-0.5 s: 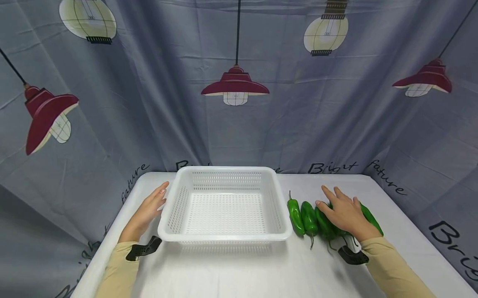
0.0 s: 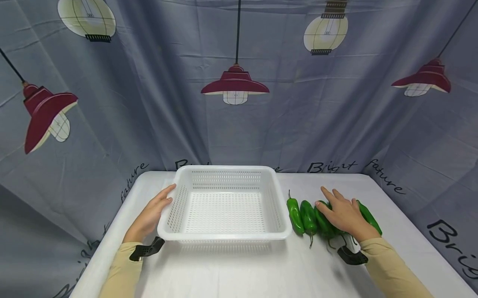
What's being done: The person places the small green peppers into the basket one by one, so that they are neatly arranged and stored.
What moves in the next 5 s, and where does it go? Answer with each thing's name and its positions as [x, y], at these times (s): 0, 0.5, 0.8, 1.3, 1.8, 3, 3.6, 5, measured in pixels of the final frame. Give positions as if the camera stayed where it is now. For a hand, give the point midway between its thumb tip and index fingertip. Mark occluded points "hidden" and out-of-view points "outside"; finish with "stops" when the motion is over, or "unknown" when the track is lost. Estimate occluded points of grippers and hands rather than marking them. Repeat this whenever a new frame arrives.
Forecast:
small green pepper: [370, 217] [370, 217] [370, 217] [370, 217] [370, 217] [367, 215] [368, 216] [362, 202]
right hand: [324, 197] [326, 199] [326, 200] [330, 200] [356, 201] [372, 214] [371, 215] [367, 197]

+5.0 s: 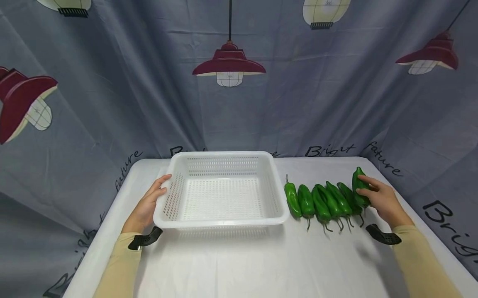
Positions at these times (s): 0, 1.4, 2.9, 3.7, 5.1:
small green pepper: [361, 188] [275, 163] [202, 178] [191, 193] [193, 196]
right hand: [365, 182] [279, 158] [203, 176] [192, 192] [196, 191]

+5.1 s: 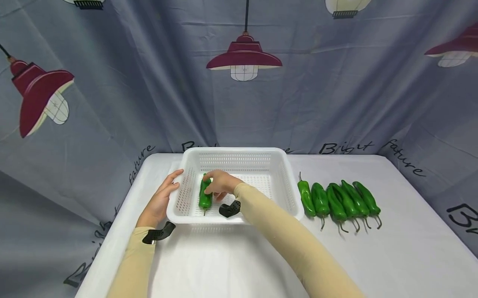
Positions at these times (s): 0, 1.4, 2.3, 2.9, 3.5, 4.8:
right hand: [208, 187] [354, 176] [393, 188] [388, 184] [377, 186] [373, 194]

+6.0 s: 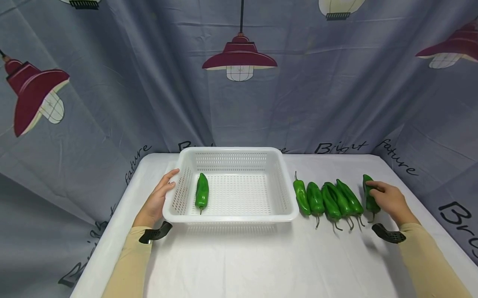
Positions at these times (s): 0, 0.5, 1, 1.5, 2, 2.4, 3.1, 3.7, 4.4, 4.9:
small green pepper: [370, 194] [360, 187] [348, 180] [338, 178] [328, 176] [320, 173] [289, 165] [254, 162] [237, 168] [228, 174]
right hand: [378, 186] [366, 178] [354, 172] [344, 170] [333, 168] [325, 165] [294, 157] [258, 155] [238, 162] [227, 170]

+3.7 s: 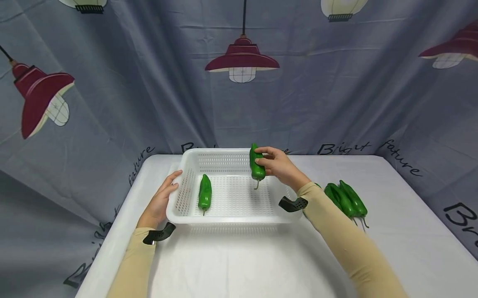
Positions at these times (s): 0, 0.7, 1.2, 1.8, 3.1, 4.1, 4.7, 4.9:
small green pepper: [257, 163] [240, 169] [231, 175] [223, 183] [223, 191] stops
right hand: [260, 156] [241, 163] [230, 171] [222, 180] [223, 188] [227, 179] [248, 172] [264, 171]

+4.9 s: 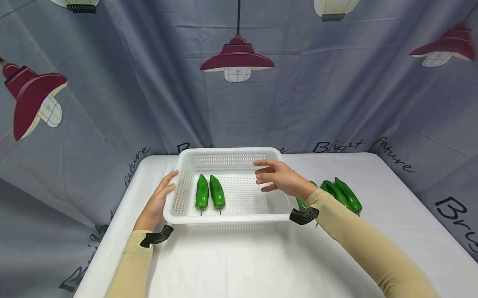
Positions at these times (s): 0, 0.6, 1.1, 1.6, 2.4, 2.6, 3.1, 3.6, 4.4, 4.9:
right hand: [261, 170] [325, 168] [360, 175] [369, 177] [361, 186] [358, 189] [355, 191] [351, 191] [358, 190] unknown

